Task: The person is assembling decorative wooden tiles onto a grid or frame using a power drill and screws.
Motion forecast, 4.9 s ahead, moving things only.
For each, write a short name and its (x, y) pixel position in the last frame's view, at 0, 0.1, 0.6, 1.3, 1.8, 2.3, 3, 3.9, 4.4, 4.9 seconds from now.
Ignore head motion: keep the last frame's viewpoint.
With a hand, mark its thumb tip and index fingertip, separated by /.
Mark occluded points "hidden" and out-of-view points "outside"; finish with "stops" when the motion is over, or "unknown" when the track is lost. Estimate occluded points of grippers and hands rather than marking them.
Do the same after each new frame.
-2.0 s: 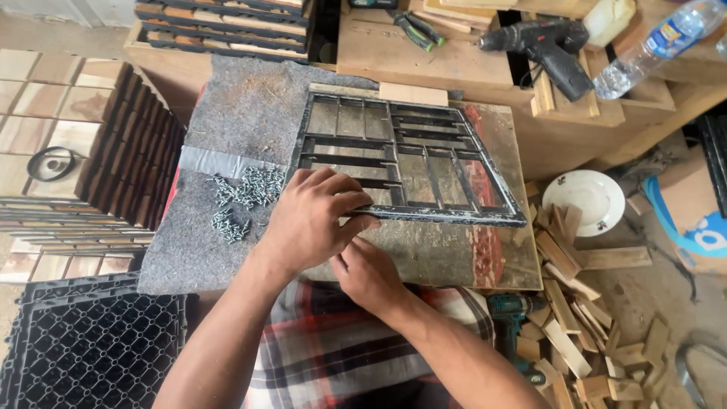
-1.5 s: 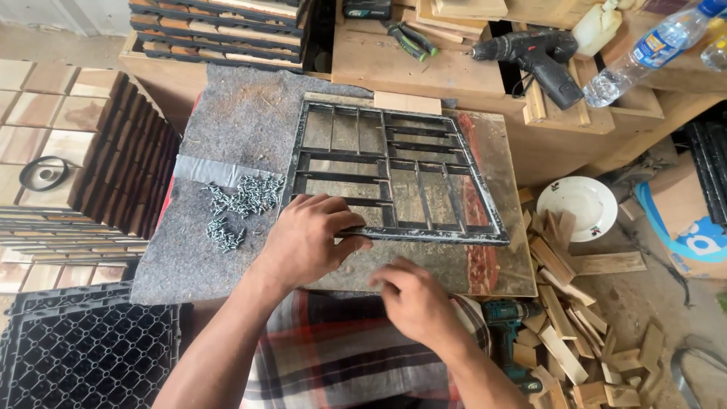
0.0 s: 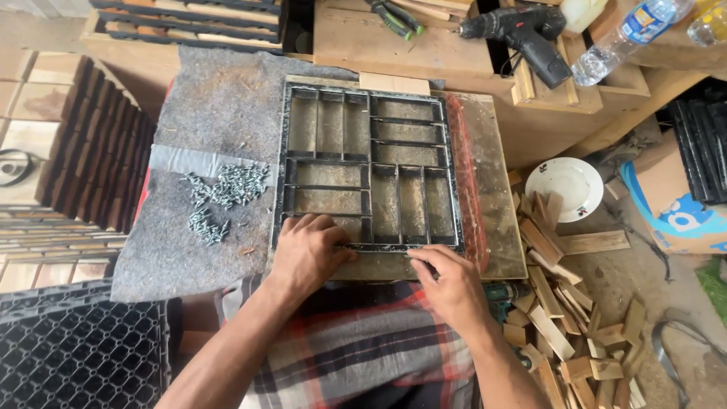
left hand: (352, 256)/(346, 243) (349, 259)/(348, 240) (305, 251)/(303, 242) (332, 257)/(326, 247) (314, 261)/(317, 243) (308, 238)/(310, 223) (310, 234)/(308, 220) (357, 238)/(358, 215) (352, 254)/(349, 225) (353, 272)/(350, 243)
right hand: (416, 263)/(408, 256) (415, 265)/(407, 257) (373, 271)/(371, 256) (391, 264)/(389, 248) (342, 274)/(338, 262) (317, 262)/(313, 253) (309, 251)/(309, 255) (360, 231)/(359, 220) (474, 168)/(477, 160) (415, 44)/(432, 20)

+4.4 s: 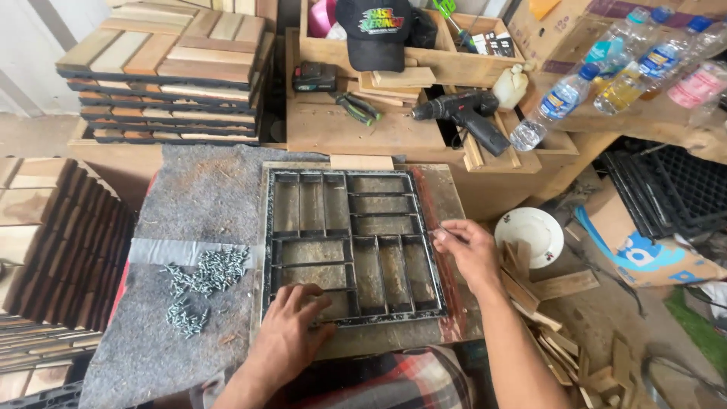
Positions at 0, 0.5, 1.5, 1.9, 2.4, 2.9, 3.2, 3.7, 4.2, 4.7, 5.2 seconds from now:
light wooden slat: (361, 162) (361, 162) (356, 166) (371, 164) (378, 265) (355, 243) stops
large bunch of silver screws: (210, 278) (210, 278) (210, 278) (210, 278) (210, 278) (210, 278) (229, 265) (210, 295) (231, 283) (231, 285) (237, 272)
left hand: (334, 329)/(329, 299) (337, 347)/(332, 316) (343, 355)/(335, 344) (339, 353)/(331, 346) (277, 326)/(273, 315) (250, 313)/(146, 290) (260, 289)/(205, 234) (240, 325)/(177, 264) (252, 310)/(225, 248) (244, 295)/(236, 261) (245, 283)/(239, 266)
right hand: (439, 235)/(440, 227) (376, 130)/(387, 111) (355, 174)/(381, 158) (382, 160)/(384, 158) (398, 267)/(394, 253) (351, 273)/(369, 244) (269, 278)/(257, 247) (213, 301)/(201, 272) (252, 302)/(241, 280) (247, 287)/(251, 281) (239, 268)/(234, 260)

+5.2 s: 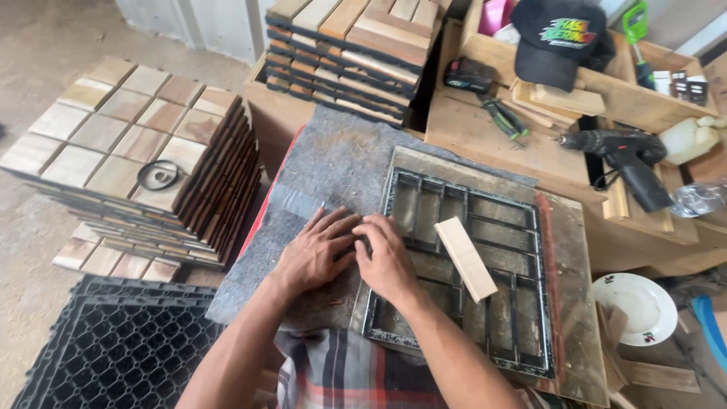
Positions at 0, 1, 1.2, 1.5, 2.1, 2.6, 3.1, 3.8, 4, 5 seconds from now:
large bunch of silver screws: (350, 244) (327, 243) (330, 220) (343, 222) (369, 224) (396, 225) (473, 153) (472, 132) stops
left hand: (359, 258)/(356, 240) (357, 228)/(344, 238) (325, 183)/(332, 211) (326, 182)/(346, 203) (355, 202)/(396, 192) (412, 184)/(410, 191) (428, 114)/(456, 118) (456, 115)/(460, 97) (454, 111)/(457, 101) (415, 142)/(419, 129)
right hand: (358, 242)/(356, 233) (373, 234)/(369, 226) (363, 223)/(361, 211) (361, 200)/(350, 197) (381, 193)/(371, 200) (403, 195)/(393, 201) (489, 128)/(483, 137) (466, 98)/(470, 117) (499, 89)/(479, 100) (477, 167)/(473, 159)

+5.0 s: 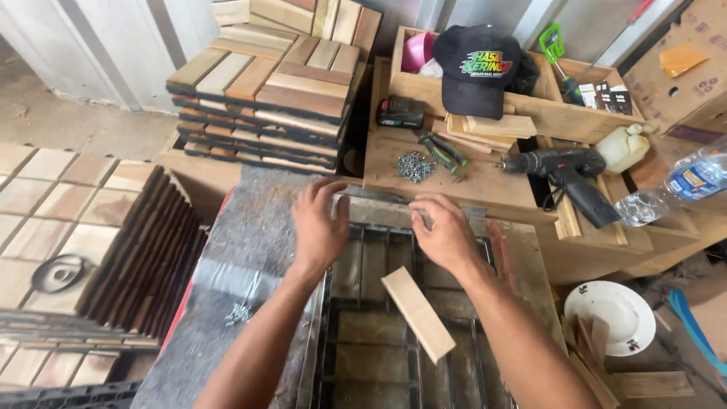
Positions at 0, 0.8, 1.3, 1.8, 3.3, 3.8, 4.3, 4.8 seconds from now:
small handful of silver screws: (239, 314) (243, 335) (245, 353) (248, 349) (268, 340) (287, 323) (427, 171) (419, 157)
left hand: (344, 200)/(345, 188) (257, 359)/(260, 329) (250, 349)/(254, 343) (287, 375)/(230, 303) (272, 328)/(271, 314) (240, 343)/(251, 328) (294, 362)/(293, 329) (300, 354)/(294, 323)
right hand: (416, 216)/(411, 208) (284, 352)/(268, 347) (283, 342)/(275, 337) (298, 347)/(288, 335) (284, 307)/(276, 308) (276, 278)/(274, 301) (425, 149)/(420, 160) (416, 161)/(409, 157)

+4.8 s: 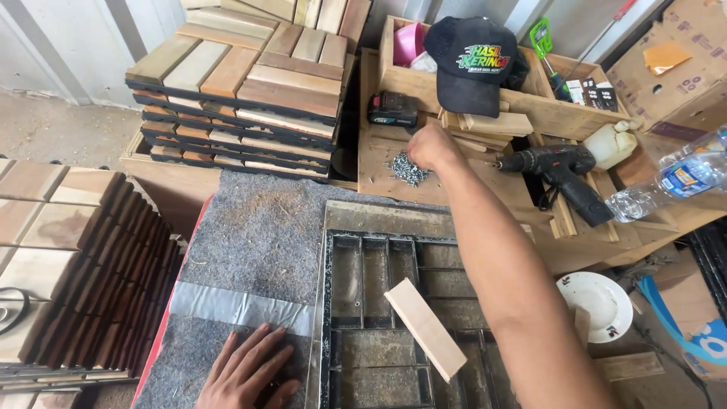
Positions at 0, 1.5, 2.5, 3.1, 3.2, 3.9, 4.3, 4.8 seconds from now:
small handful of silver screws: hidden outside (270, 373) (284, 374) (288, 377) (319, 357) (282, 368) (300, 353)
left hand: (300, 382)/(292, 348) outside/(242, 395) (265, 376)/(264, 359) outside/(264, 398) outside/(260, 400) (259, 404)/(255, 397) (247, 397)/(246, 378) outside/(272, 402)
right hand: (413, 160)/(405, 156) (281, 397)/(256, 378) (279, 346)/(266, 342) (271, 395)/(276, 386) (281, 385)/(279, 383) (315, 337)/(300, 339) (285, 389)/(283, 375) (290, 340)/(287, 349)

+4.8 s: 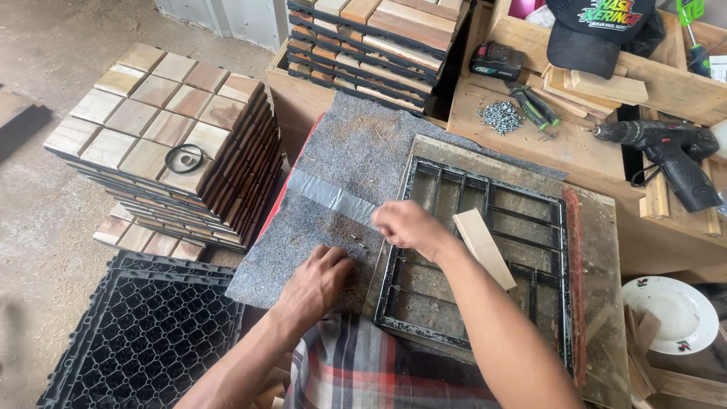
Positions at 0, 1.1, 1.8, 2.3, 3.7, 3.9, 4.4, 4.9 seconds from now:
small handful of silver screws: (384, 227) hidden hidden hidden (380, 211) (393, 210) (525, 119) (515, 98)
left hand: (346, 272)/(350, 268) (338, 271)/(340, 253) (313, 241)/(317, 258) (322, 257)/(314, 260) (311, 203)/(305, 204) (341, 177)/(344, 189) (442, 165)/(434, 177) (500, 95)/(491, 99)
right hand: (376, 219)/(372, 226) (350, 234)/(350, 228) (365, 225)/(364, 233) (326, 264)/(329, 259) (387, 187)/(367, 197) (394, 189)/(379, 190) (522, 122)/(513, 117) (523, 102)/(512, 99)

